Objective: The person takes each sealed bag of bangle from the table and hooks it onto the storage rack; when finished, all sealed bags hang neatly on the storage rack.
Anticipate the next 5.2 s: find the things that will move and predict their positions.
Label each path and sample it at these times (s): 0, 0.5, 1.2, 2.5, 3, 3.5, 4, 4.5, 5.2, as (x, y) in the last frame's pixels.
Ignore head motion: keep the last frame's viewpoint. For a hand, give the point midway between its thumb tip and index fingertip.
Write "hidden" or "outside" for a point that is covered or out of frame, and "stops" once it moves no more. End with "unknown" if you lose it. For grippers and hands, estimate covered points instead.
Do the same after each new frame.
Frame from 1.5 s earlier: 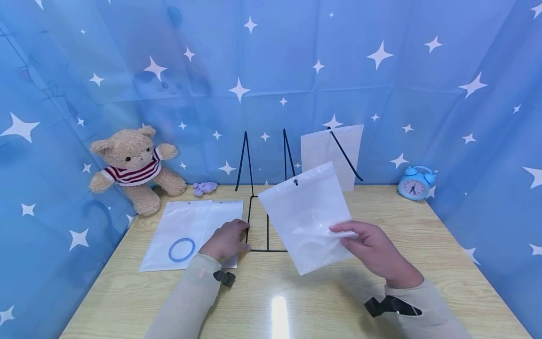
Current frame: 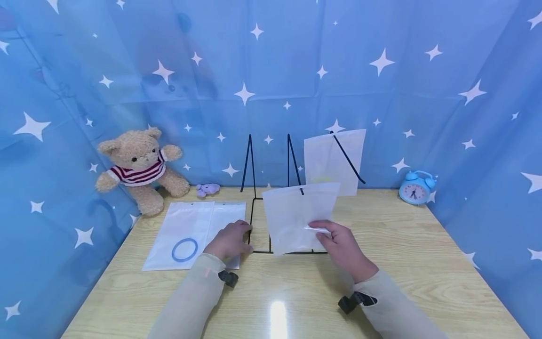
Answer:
sealed bag with white bangle: (300, 218) (296, 213) (292, 204) (283, 183) (283, 183) (284, 192) (285, 199) (287, 212) (291, 193)
right hand: (320, 230) (313, 223) (306, 213) (297, 193) (297, 192) (297, 205) (300, 216) (302, 228) (307, 207)

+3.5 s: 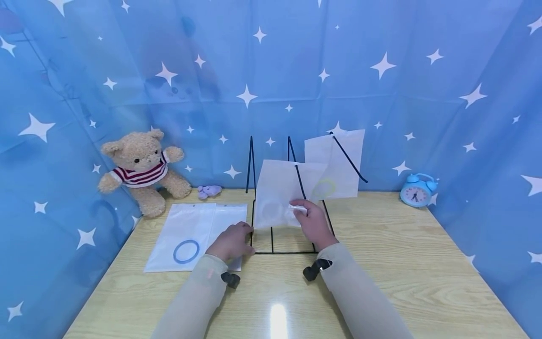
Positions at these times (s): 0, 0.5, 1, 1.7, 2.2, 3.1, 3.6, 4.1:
sealed bag with white bangle: (286, 194) (287, 201) (289, 214) (292, 195) (290, 179) (296, 170) stops
right hand: (299, 207) (302, 218) (304, 229) (308, 208) (309, 196) (321, 196) (333, 210) (342, 218)

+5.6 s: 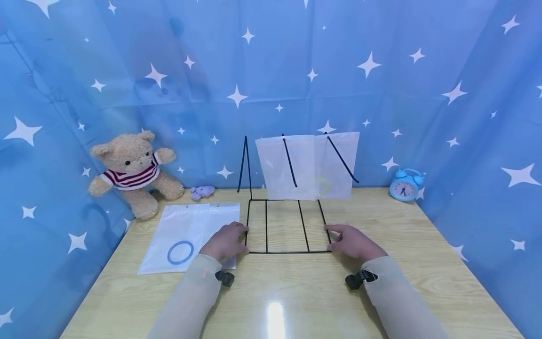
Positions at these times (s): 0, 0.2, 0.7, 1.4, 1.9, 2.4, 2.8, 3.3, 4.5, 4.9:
sealed bag with blue bangle: (175, 239) (175, 239) (175, 239) (175, 239) (175, 239) (175, 239) (179, 238) (182, 235) (199, 219) (204, 217)
left hand: (255, 240) (255, 240) (255, 240) (208, 219) (168, 223) (168, 232) (166, 232) (162, 226) (183, 213) (186, 210)

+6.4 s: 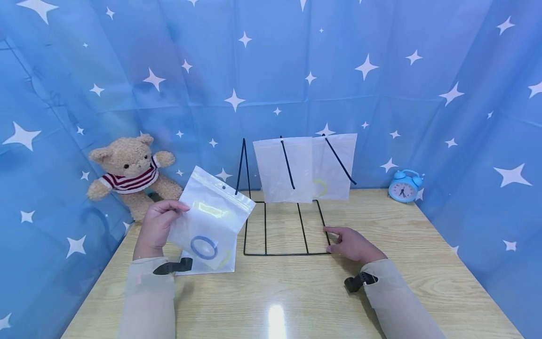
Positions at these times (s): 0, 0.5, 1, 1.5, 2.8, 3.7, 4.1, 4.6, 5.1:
sealed bag with blue bangle: (213, 217) (212, 219) (212, 219) (211, 219) (212, 219) (218, 221) (221, 221) stops

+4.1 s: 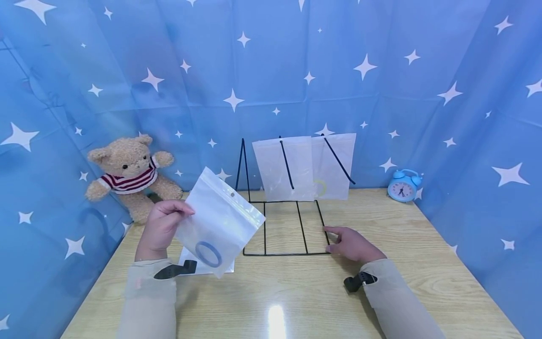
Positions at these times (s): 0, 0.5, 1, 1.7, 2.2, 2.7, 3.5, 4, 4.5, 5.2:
sealed bag with blue bangle: (220, 221) (221, 222) (223, 222) (225, 219) (228, 217) (230, 214) (237, 210) stops
left hand: (194, 214) (197, 213) (199, 213) (204, 212) (209, 211) (211, 208) (217, 212) (225, 222) (228, 229) (226, 222)

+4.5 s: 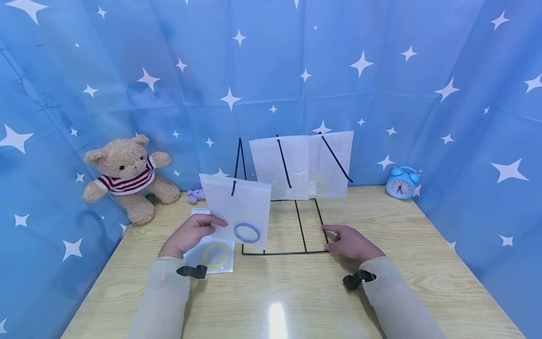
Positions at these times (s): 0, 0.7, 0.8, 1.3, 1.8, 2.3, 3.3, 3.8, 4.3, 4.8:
sealed bag with blue bangle: (237, 211) (236, 207) (236, 203) (235, 197) (233, 189) (232, 180) (239, 172) stops
left hand: (226, 228) (224, 222) (224, 220) (224, 215) (223, 208) (222, 206) (213, 210) (203, 219) (190, 227) (191, 234)

